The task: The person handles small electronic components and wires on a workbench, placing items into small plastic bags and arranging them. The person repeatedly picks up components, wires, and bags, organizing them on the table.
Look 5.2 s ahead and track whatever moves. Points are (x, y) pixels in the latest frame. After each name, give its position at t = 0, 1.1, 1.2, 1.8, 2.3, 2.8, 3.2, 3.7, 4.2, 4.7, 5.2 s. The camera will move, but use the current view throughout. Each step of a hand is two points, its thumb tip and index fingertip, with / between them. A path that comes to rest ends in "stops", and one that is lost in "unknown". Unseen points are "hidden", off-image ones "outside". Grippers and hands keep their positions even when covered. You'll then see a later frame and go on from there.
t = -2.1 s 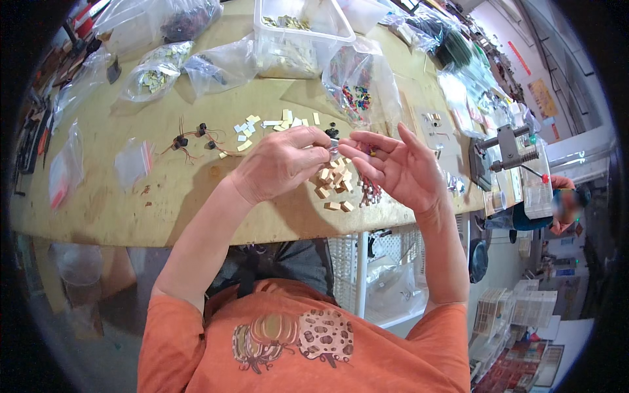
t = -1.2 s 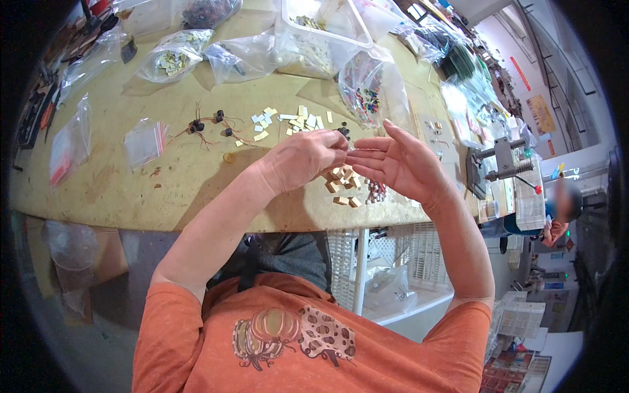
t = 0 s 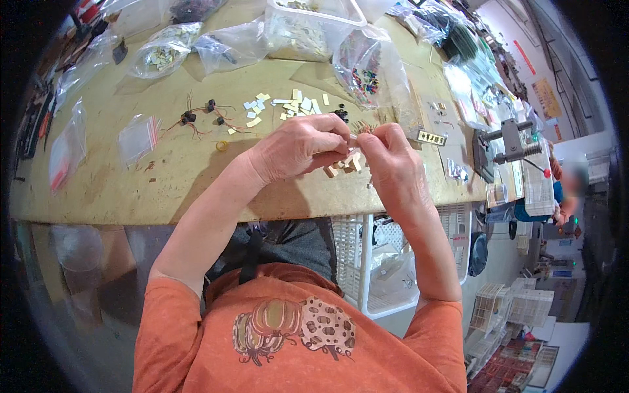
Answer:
small zip bag of components with red wires: (352, 149) (338, 155) (348, 141) (344, 153) (342, 156) (346, 139) (334, 153) (332, 154) (334, 159) (326, 170) (345, 198)
left hand: (338, 156)/(344, 150) (340, 147)/(344, 140) (340, 146)/(344, 138) (342, 145)/(344, 138) (341, 149)/(342, 141) (341, 140)/(341, 133) (339, 131)/(337, 123) (334, 129)/(335, 122) (339, 134)/(338, 130) (328, 144)/(329, 144) (325, 174)/(321, 171)
right hand: (369, 153)/(366, 142) (357, 146)/(355, 133) (359, 140)/(359, 129) (360, 142)/(360, 127) (361, 148)/(357, 136) (365, 141)/(362, 129) (357, 139)/(356, 134) (357, 132)/(353, 130) (357, 136)/(353, 133) (343, 141)/(340, 141) (352, 177)/(349, 180)

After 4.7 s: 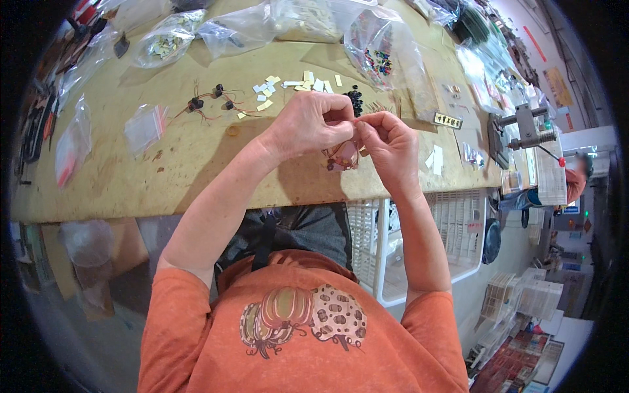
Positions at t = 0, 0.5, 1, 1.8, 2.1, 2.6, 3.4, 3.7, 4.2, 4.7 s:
small zip bag of components with red wires: (344, 152) (354, 181) (446, 166) (448, 163) (457, 164) stops
small zip bag of components: (471, 154) (471, 154) (471, 154) (462, 153) (457, 152) (342, 178) (336, 200) (336, 209) (336, 197) (326, 197)
left hand: (345, 126)/(346, 126) (342, 157)/(338, 154) (323, 142)/(318, 140) (332, 137)/(328, 137) (351, 133)/(355, 129) (333, 184)/(335, 178) (338, 200)/(327, 195) (351, 205)/(357, 196) (336, 205)/(341, 197) (324, 203)/(324, 196)
right hand: (360, 123)/(357, 123) (370, 160)/(367, 163) (463, 168)/(461, 166) (465, 151)/(465, 152) (462, 150)/(459, 148) (359, 180)/(358, 167) (348, 198)/(346, 197) (354, 200)/(346, 201) (354, 192)/(350, 193) (355, 183)/(353, 179)

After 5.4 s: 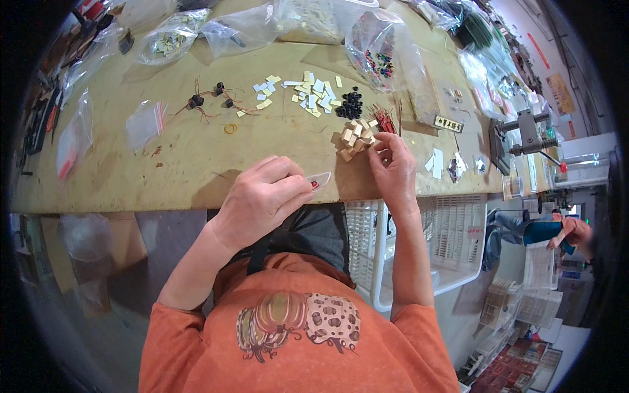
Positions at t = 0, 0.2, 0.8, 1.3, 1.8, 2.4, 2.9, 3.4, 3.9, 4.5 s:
small zip bag of components: (314, 184) (315, 183) (314, 195) (319, 198) (317, 192) (321, 189) (327, 197) (331, 202) (337, 196) (320, 195)
small wooden block: (374, 143) (369, 142) (326, 188) hidden hidden hidden hidden hidden hidden hidden
left hand: (306, 195)/(303, 190) (307, 195)/(304, 190) (316, 198)/(311, 193) (321, 202)/(316, 194) (312, 195)/(316, 190) (314, 188)/(311, 173) (312, 193)/(316, 173) (315, 193)/(312, 189) (320, 196)/(321, 184) (310, 192)/(312, 180)
right hand: (374, 148)/(377, 140) (372, 147)/(374, 137) (341, 196)/(333, 180) (342, 198)/(330, 185) (337, 189)/(335, 182) (337, 187)/(337, 176) (339, 185)/(337, 181) (335, 193)/(336, 188) (352, 188)/(349, 187) (328, 202)/(331, 201)

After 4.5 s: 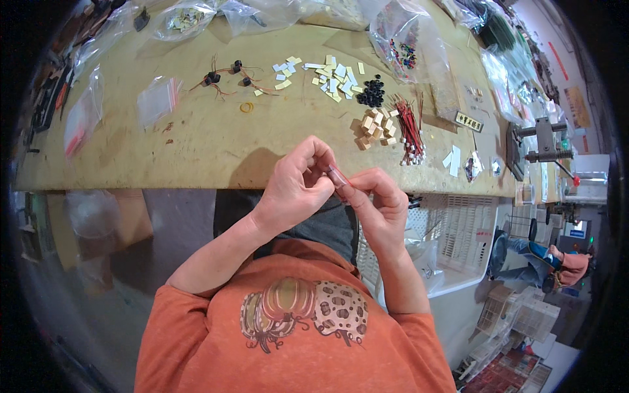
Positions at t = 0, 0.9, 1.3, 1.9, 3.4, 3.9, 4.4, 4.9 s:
small zip bag of components: (338, 181) (336, 197) (353, 204) (482, 163) stops
small zip bag of colorful components: (496, 167) (496, 167) (496, 167) (496, 167) (340, 198) (332, 208) (329, 208) (334, 202)
left hand: (325, 178)/(328, 166) (310, 183)/(326, 184) (331, 191)/(333, 190) (326, 173)/(326, 176) (331, 202)/(330, 195) (332, 211)/(325, 202) (327, 212)/(340, 199) (325, 214)/(325, 206)
right hand: (344, 190)/(347, 189) (338, 194)/(338, 196) (363, 202)/(362, 204) (479, 165)/(480, 162) (359, 203)/(358, 192) (342, 216)/(342, 204) (347, 217)/(345, 210) (347, 209)/(348, 201)

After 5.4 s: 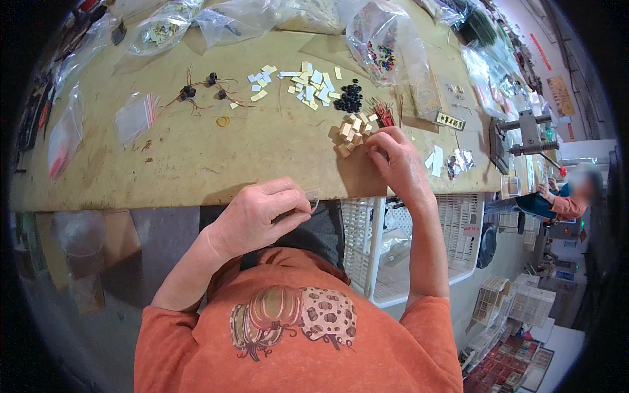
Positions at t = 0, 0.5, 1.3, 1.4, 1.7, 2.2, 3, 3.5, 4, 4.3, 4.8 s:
small zip bag of colorful components: (309, 202) (318, 179) (313, 176) (311, 168) (300, 153) (312, 176) (313, 180) (320, 164) (320, 179) (314, 188) (314, 192)
small wooden block: (368, 145) (343, 162) hidden hidden hidden hidden (310, 188) (322, 170) hidden hidden hidden
left hand: (303, 217)/(302, 213) (306, 192)/(310, 189) (298, 174)/(300, 168) (296, 165)/(294, 159) (284, 157)/(281, 148) (301, 198)/(307, 193) (297, 170)/(299, 149) (295, 148)/(313, 151) (301, 178)/(305, 171) (297, 187)/(303, 185) (294, 167)/(299, 145)
right hand: (373, 153)/(373, 143) (342, 176)/(345, 164) (335, 183)/(335, 172) (327, 195)/(326, 184) (283, 202)/(276, 191) (318, 183)/(320, 168) (337, 170)/(333, 168) (349, 146)/(344, 147) (342, 176)/(332, 178) (328, 191)/(318, 197) (325, 193)/(316, 193)

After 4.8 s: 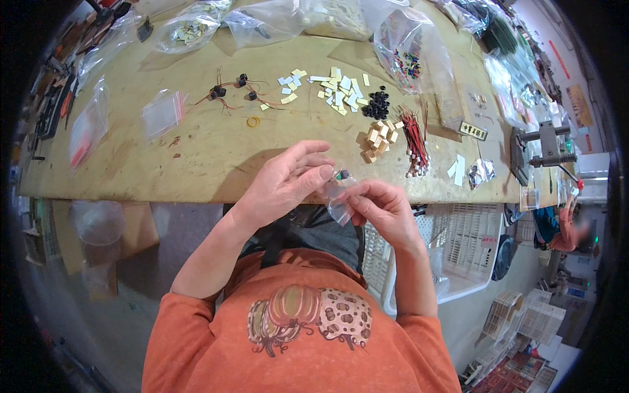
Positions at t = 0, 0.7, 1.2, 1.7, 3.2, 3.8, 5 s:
small zip bag of colorful components: (340, 196) (340, 184) (332, 181) (331, 175) (354, 118) (360, 136) (348, 143)
small wooden block: hidden hidden hidden hidden (359, 116) (365, 132) (353, 133)
left hand: (324, 170)/(329, 148) (320, 167)/(319, 149) (322, 194)/(326, 185) (318, 178)/(324, 177) (336, 99)/(337, 107) (349, 124)/(346, 124) unknown
right hand: (352, 197)/(343, 197) (351, 190)/(347, 198) (332, 186)/(333, 197) (335, 177)/(328, 193) (359, 132)/(352, 127) (361, 145)/(350, 133) (348, 168)/(335, 153)

